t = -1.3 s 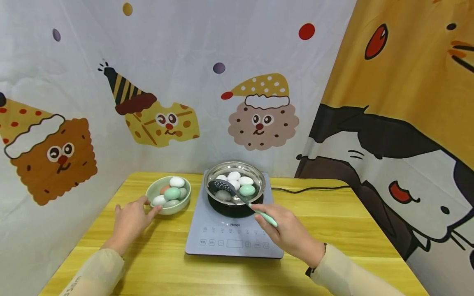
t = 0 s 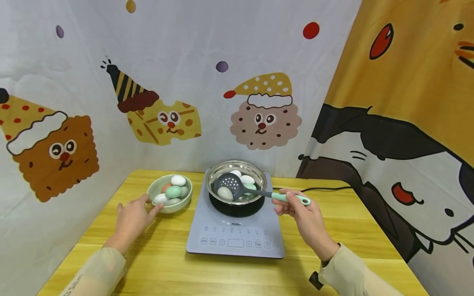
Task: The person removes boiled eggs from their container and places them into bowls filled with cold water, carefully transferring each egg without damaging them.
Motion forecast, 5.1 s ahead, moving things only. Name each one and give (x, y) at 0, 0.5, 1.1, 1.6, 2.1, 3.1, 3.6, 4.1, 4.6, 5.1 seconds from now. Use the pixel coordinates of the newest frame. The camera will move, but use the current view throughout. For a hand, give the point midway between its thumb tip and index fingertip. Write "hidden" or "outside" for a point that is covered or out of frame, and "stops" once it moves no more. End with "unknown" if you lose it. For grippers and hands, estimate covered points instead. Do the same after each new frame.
grey slotted spoon with mint handle: (258, 192) (261, 192) (247, 176) (200, 180) (175, 183) (238, 178) (237, 189) (254, 193) (265, 196) (264, 197)
grey-green egg: (225, 193) (227, 193) (210, 177) (170, 185) (154, 189) (164, 199) stops
white egg: (222, 178) (222, 178) (222, 178) (222, 178) (222, 178) (222, 178) (220, 190) (233, 196) (242, 195) (234, 196)
right hand: (285, 192) (290, 189) (275, 172) (218, 173) (184, 183) (246, 190) (246, 202) (272, 209) (281, 215) (286, 210)

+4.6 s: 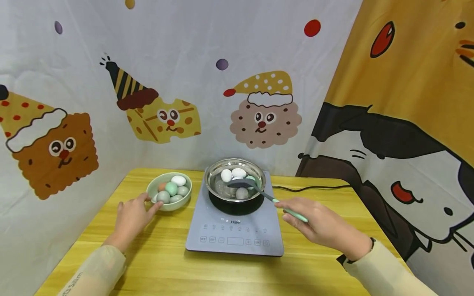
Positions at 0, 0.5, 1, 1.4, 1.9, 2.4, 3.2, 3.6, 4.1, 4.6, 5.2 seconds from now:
grey slotted spoon with mint handle: (265, 195) (264, 195) (258, 186) (255, 181) (211, 174) (206, 171) (240, 181) (248, 196) (258, 197) (260, 188) (257, 177)
white egg: (242, 193) (234, 194) (225, 191) (222, 185) (187, 180) (183, 190) stops
white egg: (227, 175) (227, 175) (227, 175) (227, 175) (227, 175) (227, 175) (222, 179) (223, 192) (229, 193) (221, 188) (217, 176)
right hand: (281, 213) (285, 208) (287, 181) (282, 176) (230, 171) (218, 183) (249, 193) (263, 208) (281, 208) (290, 186) (284, 174)

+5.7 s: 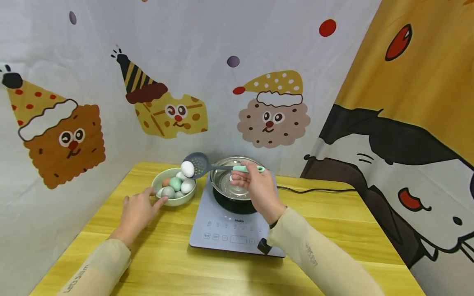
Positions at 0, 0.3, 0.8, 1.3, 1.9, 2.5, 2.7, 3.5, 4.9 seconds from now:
grey slotted spoon with mint handle: (221, 168) (207, 165) (195, 161) (267, 171) (257, 186) (263, 189) (264, 188) (265, 184) (203, 161)
white egg: (188, 169) (179, 169) (161, 181) stops
white egg: (241, 179) (241, 179) (241, 179) (241, 179) (228, 187) (229, 190) (229, 190) (225, 182) (172, 171)
right hand: (243, 163) (223, 158) (204, 163) (278, 179) (271, 196) (283, 197) (286, 195) (291, 180) (215, 161)

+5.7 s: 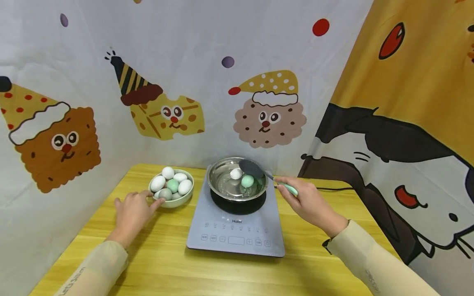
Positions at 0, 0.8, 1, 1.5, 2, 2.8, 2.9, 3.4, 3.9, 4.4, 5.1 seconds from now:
grey slotted spoon with mint handle: (269, 177) (263, 185) (266, 184) (264, 183) (262, 178) (216, 161) (211, 162) (208, 161) (262, 171) (258, 182) (259, 194)
white egg: (236, 173) (236, 173) (236, 173) (236, 173) (236, 173) (236, 173) (236, 173) (236, 173) (236, 173) (226, 178) (232, 193)
mint green egg: (247, 181) (233, 191) (234, 193) (227, 190) (221, 179) (182, 167) (182, 169) (179, 175) stops
right hand: (278, 185) (285, 191) (291, 187) (291, 179) (291, 173) (237, 154) (229, 155) (223, 166) (271, 182) (266, 191) (279, 202)

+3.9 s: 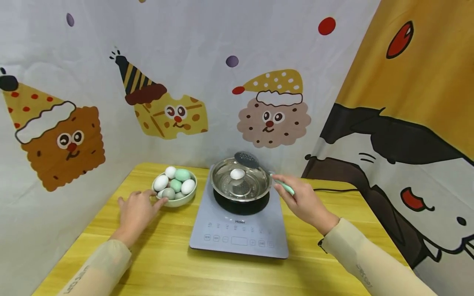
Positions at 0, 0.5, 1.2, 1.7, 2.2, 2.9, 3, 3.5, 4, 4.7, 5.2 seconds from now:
grey slotted spoon with mint handle: (265, 172) (261, 183) (263, 195) (267, 193) (271, 187) (235, 170) (225, 168) (202, 177) (196, 167) (273, 172) (288, 191)
white egg: (237, 173) (229, 179) (235, 194) (237, 192) (237, 193) (202, 173) (191, 171) (178, 185) (177, 190) stops
right hand: (275, 183) (270, 192) (282, 204) (290, 199) (300, 180) (263, 165) (251, 163) (224, 173) (210, 175) (288, 185) (305, 213)

